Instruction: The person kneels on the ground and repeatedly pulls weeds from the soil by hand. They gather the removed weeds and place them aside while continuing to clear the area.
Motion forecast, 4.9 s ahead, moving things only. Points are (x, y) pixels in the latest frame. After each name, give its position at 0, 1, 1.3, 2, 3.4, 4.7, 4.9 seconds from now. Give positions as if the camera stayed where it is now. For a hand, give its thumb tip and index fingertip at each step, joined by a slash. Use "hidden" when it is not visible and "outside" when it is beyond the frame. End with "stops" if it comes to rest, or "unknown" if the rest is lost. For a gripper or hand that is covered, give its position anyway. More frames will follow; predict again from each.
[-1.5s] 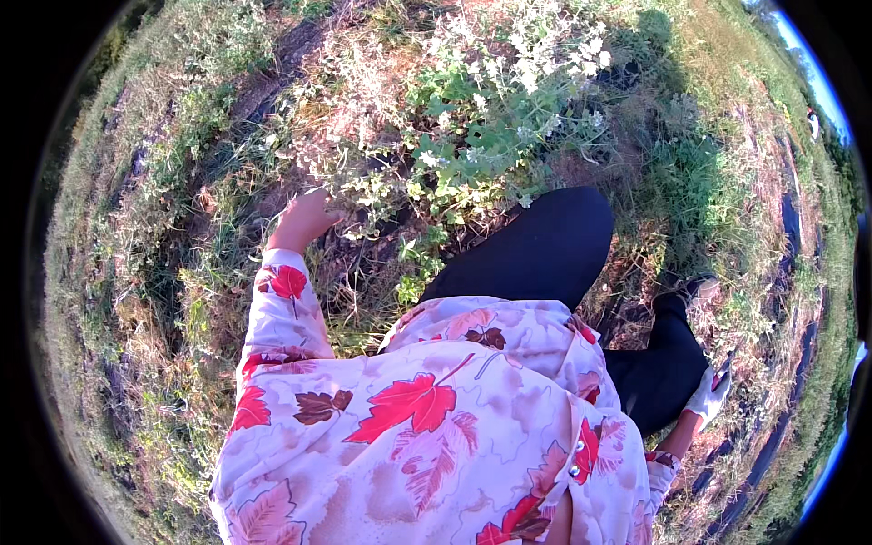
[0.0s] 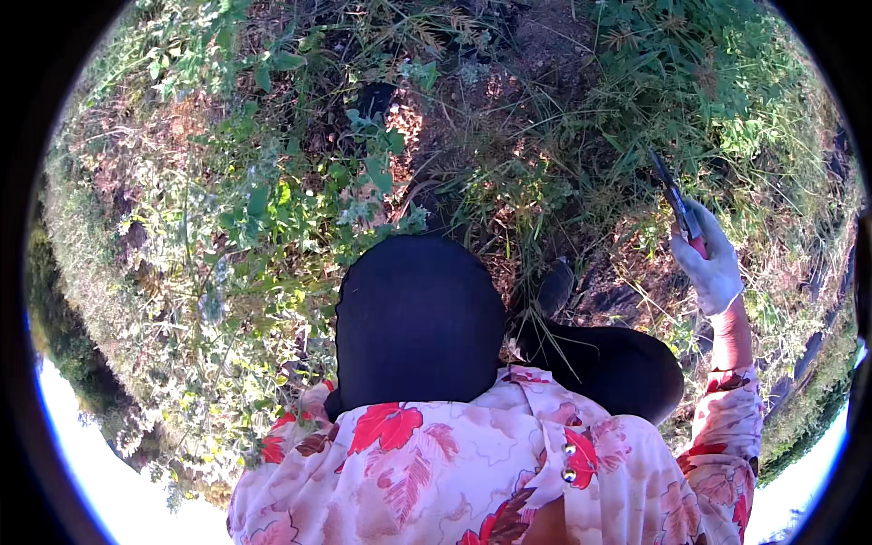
red-handled pruning shears: (683, 214) (689, 336) (656, 380) (684, 429) (722, 339) stops
handful of leafy grass weeds: hidden hidden hidden hidden hidden (301, 107) (331, 145)
left hand: (365, 371)/(367, 369) (361, 300)/(364, 298) (362, 304)/(364, 300) (399, 293)/(402, 293) (314, 155)/(304, 157) (310, 133)/(308, 135) (323, 181)/(325, 175)
right hand: (679, 241)/(681, 207) (667, 353)/(701, 323) (641, 401)/(679, 375) (670, 429)/(707, 419) (705, 349)/(730, 330) (705, 364)/(727, 346) (704, 360)/(726, 342)

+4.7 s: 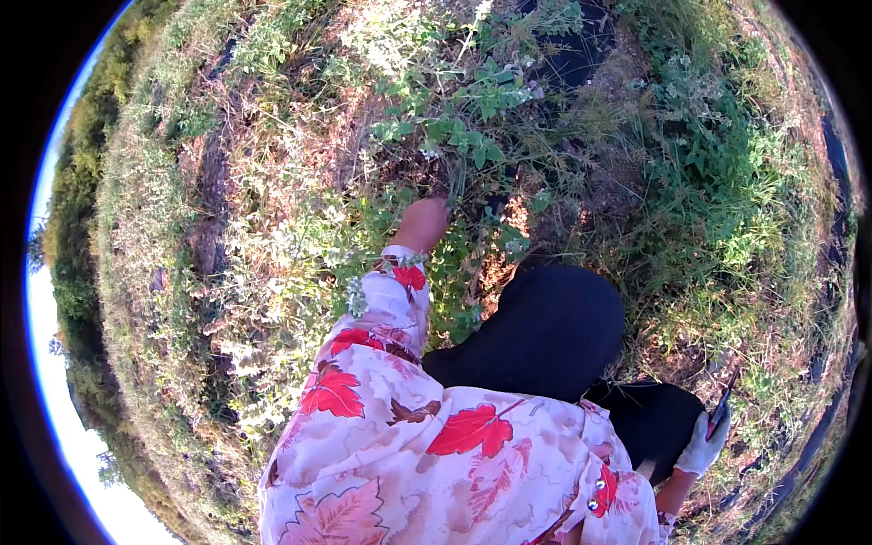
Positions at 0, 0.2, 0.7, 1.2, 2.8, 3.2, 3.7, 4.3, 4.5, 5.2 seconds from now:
handful of leafy grass weeds: (443, 191) (468, 227) (479, 199) (490, 169) (397, 216) (444, 251) (429, 236) (424, 223) (433, 219) (374, 211)
left hand: (445, 213)/(440, 214) (456, 250)/(456, 247) (463, 211)/(469, 204) (490, 191)/(490, 183) (393, 200)/(398, 218) (449, 277)/(447, 266) (425, 247)/(426, 247) (428, 243)/(428, 241) (440, 233)/(439, 234) (372, 225)/(366, 205)

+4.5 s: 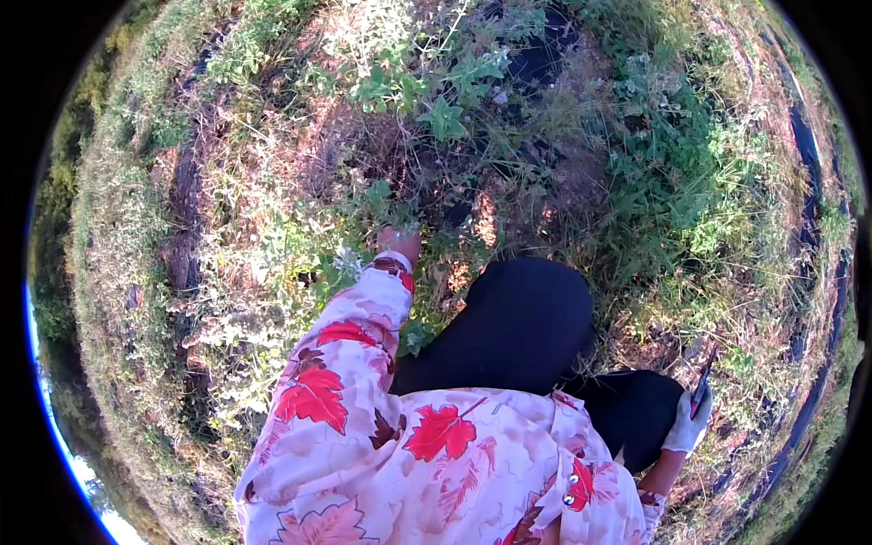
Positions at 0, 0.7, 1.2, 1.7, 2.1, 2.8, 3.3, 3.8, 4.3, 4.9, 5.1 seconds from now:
handful of leafy grass weeds: (401, 225) (344, 215) (157, 140) hidden hidden hidden hidden hidden hidden hidden hidden
thin grass stalks: hidden hidden hidden hidden (496, 108) (455, 118) (472, 121) (344, 59) hidden hidden hidden
left hand: (408, 239)/(407, 239) (342, 228)/(336, 209) (164, 128)/(171, 132) (353, 142)/(348, 109) (493, 111)/(485, 108) (448, 131)/(444, 130) (469, 124)/(465, 123) (334, 74)/(338, 84) (255, 129)/(232, 109) (470, 138)/(469, 123) (476, 129)/(467, 131)

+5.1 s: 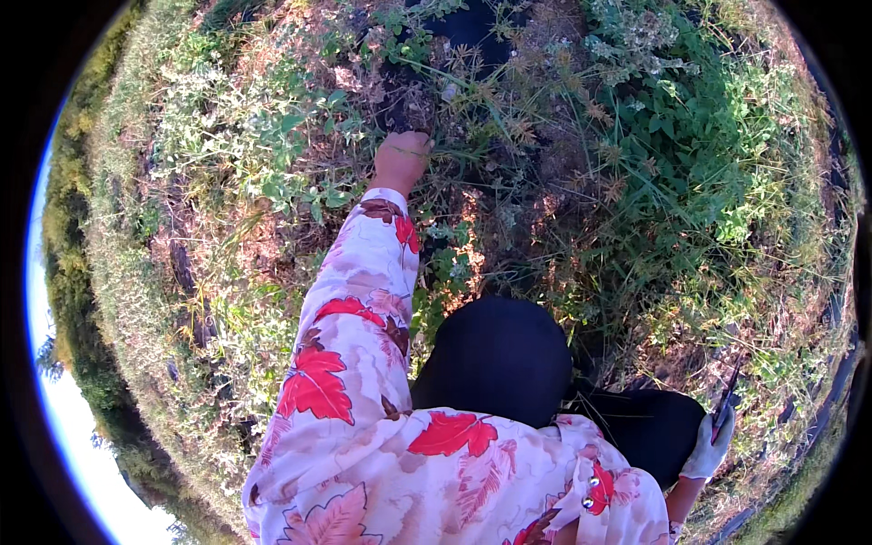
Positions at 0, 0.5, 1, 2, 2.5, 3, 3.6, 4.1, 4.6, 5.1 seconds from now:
long green grass stems: (436, 147) (402, 132) (446, 175) (336, 211) (213, 231) hidden hidden hidden hidden hidden
tuft of sedge weeds: hidden hidden hidden hidden hidden (504, 144) (431, 144) (444, 128) (409, 117) (426, 156)
left hand: (430, 142)/(422, 145) (396, 108)/(404, 126) (445, 194)/(442, 186) (322, 229)/(328, 234) (201, 246)/(196, 241) (499, 190)/(497, 180) (462, 168)/(460, 169) (453, 155)/(455, 148) (427, 130)/(427, 132) (420, 168)/(417, 166)

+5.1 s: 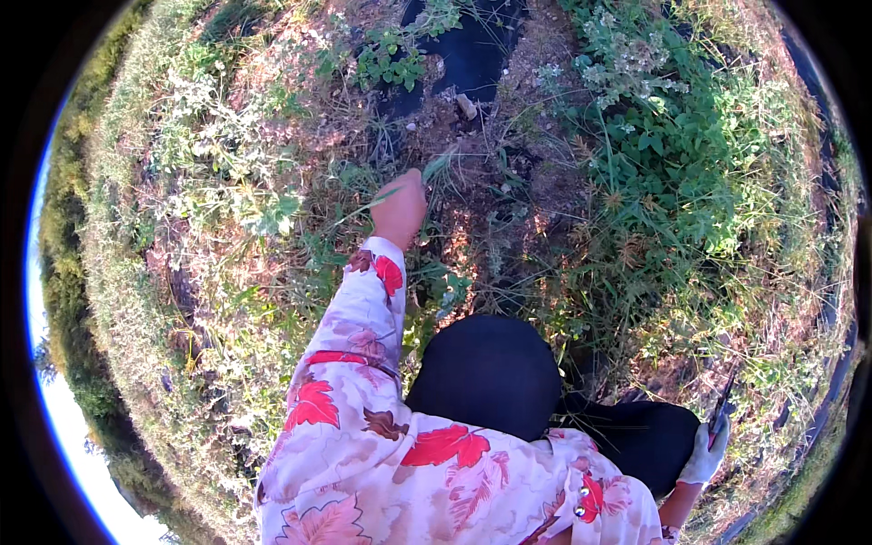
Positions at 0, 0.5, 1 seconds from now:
red-handled pruning shears: (719, 411) (711, 422) (699, 438)
tuft of sedge weeds: (420, 177) (421, 128) hidden
left hand: (414, 189)/(411, 187) (413, 145)/(402, 120) (418, 316)/(411, 295)
right hand: (706, 425)/(721, 414) (701, 429)/(716, 416) (685, 447)/(710, 427)

